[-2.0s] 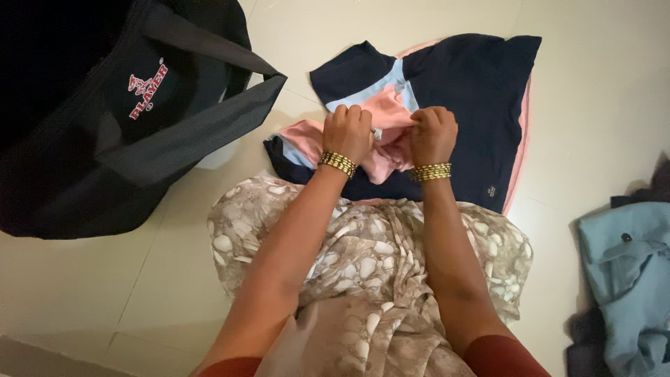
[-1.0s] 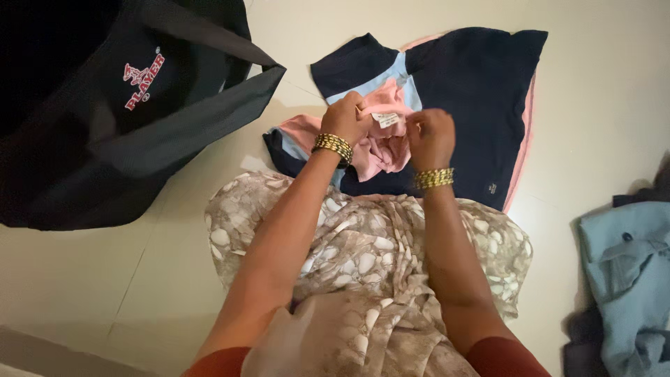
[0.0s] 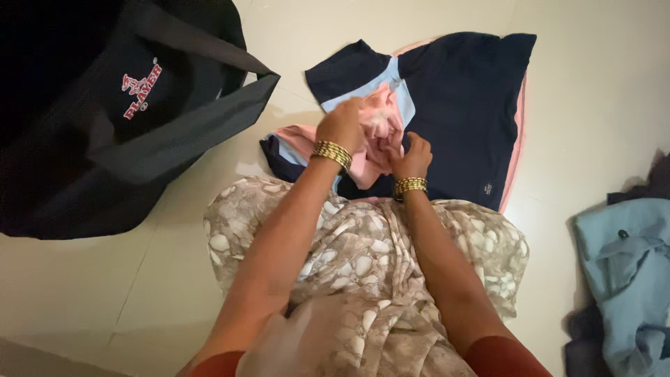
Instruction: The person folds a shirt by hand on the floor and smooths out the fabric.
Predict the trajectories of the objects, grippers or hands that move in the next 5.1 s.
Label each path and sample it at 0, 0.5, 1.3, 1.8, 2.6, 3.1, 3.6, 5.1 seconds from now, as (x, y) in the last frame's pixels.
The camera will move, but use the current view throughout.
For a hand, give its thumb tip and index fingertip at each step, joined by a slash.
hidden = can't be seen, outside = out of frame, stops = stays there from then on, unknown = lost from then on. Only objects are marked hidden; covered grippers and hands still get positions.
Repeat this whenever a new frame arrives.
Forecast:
navy, pink and light blue polo shirt: (423, 115) (427, 124) (410, 118) (420, 130) (421, 130) (419, 132) (416, 119) (414, 91)
left hand: (357, 122)/(359, 106) (326, 118)/(324, 110) (319, 106)/(309, 98) (319, 106)/(300, 97) (304, 113)/(287, 105) (336, 68)/(317, 64) (337, 20)/(330, 22) (319, 43)/(323, 26)
right hand: (389, 148)/(404, 138) (381, 66)/(381, 64) (464, 102)/(467, 92) (521, 152)/(533, 160) (528, 170)/(538, 177) (533, 120)/(545, 119) (512, 85)/(531, 84) (463, 118)/(482, 100)

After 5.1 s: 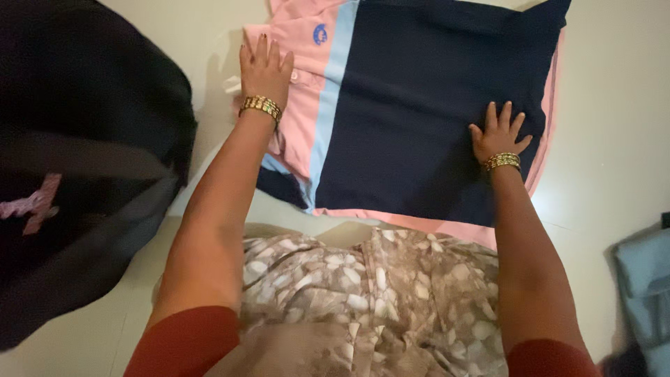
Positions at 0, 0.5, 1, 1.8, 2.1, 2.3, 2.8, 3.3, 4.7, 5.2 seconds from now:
left hand: (285, 69)/(288, 48) (240, 143)/(235, 139) (274, 164)/(277, 160) (261, 169)/(258, 165) (260, 170)/(255, 166) (250, 161)/(243, 160) (249, 137)/(250, 119) (224, 108)/(224, 95) (232, 106)/(227, 112) (216, 99)/(215, 100)
right hand: (469, 126)/(491, 102) (362, 206)/(363, 189) (362, 219)/(357, 204) (362, 217)/(360, 212) (361, 218)/(359, 213) (356, 215)/(358, 211) stops

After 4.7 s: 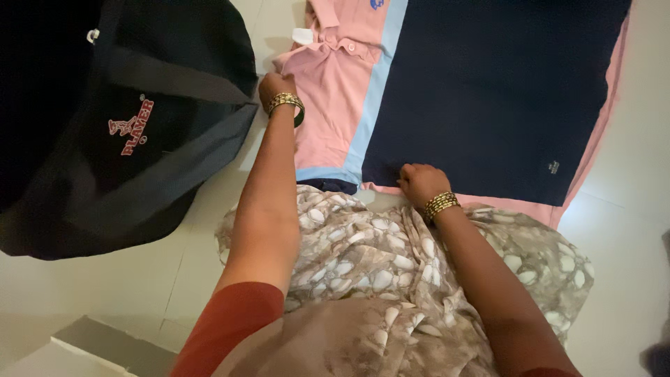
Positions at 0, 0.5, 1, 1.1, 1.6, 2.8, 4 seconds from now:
navy, pink and light blue polo shirt: (452, 73) (452, 75) (441, 83) (443, 84) (441, 90) (449, 95) (448, 91)
left hand: (289, 76)/(283, 82) (277, 67)/(275, 68) (395, 134)/(386, 108) (387, 137)/(371, 107) (376, 137)/(356, 105) stops
right hand: (400, 181)/(406, 178) (401, 181)/(407, 178) (418, 144)/(437, 116) (440, 141)/(463, 114) (543, 130)/(581, 123) (607, 121)/(621, 129) (533, 72)/(561, 54)

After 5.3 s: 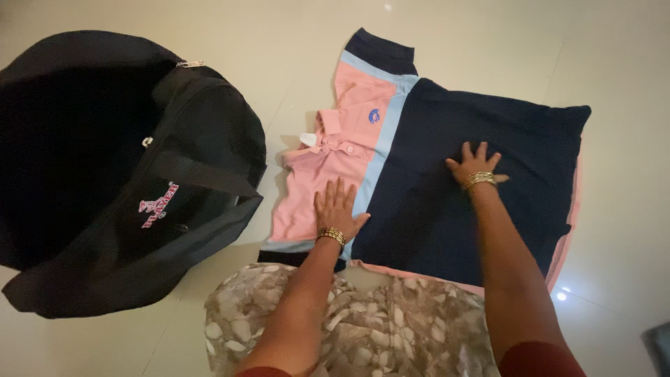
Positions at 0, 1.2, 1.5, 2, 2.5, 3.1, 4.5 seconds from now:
navy, pink and light blue polo shirt: (434, 173) (438, 179) (447, 174) (447, 174) (448, 184) stops
left hand: (368, 215)/(352, 184) (368, 220)/(354, 189) (383, 252)/(372, 219) (380, 254)/(382, 246) (373, 250)/(366, 242) (363, 260)/(359, 255) (398, 281)/(398, 275)
right hand: (444, 161)/(463, 144) (497, 235)/(525, 219) (459, 276)/(475, 243) (555, 301)/(576, 298) (538, 298)/(552, 303) (570, 307)/(575, 303) (570, 230)/(575, 236)

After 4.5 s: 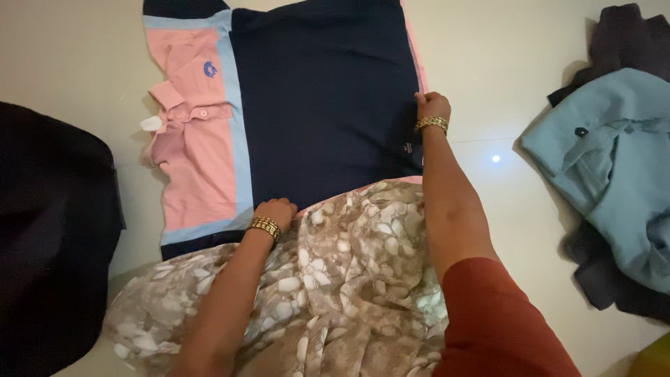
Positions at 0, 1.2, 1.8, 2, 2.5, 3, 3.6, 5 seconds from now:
left hand: (290, 219)/(291, 214) (308, 201)/(309, 201) (299, 191)/(269, 163) (295, 190)/(266, 162) (269, 177)/(241, 160) (268, 176)/(239, 158) (266, 176)/(237, 159) (268, 171)/(239, 156)
right hand: (416, 97)/(424, 100) (378, 97)/(383, 82) (370, 155)/(377, 124) (396, 131)/(414, 104) (270, 154)/(276, 124) (351, 116)/(367, 91) (302, 123)/(308, 95) (351, 103)/(372, 83)

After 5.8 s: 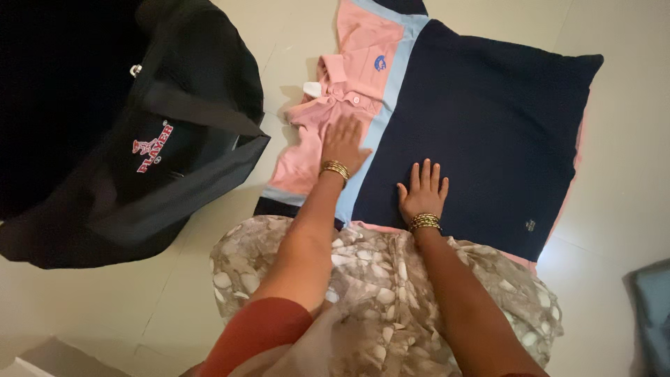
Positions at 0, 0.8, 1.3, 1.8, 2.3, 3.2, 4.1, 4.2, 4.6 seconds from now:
left hand: (371, 152)/(360, 122) (389, 167)/(384, 137) (356, 138)/(337, 112) (396, 185)/(392, 154) (393, 189)/(380, 158) stops
right hand: (400, 184)/(417, 163) (399, 185)/(415, 163) (401, 184)/(418, 163) (427, 183)/(449, 165) (512, 192)/(542, 189) (526, 160)/(552, 150) (610, 140)/(617, 145) (609, 131)/(621, 133) (451, 130)/(466, 105)

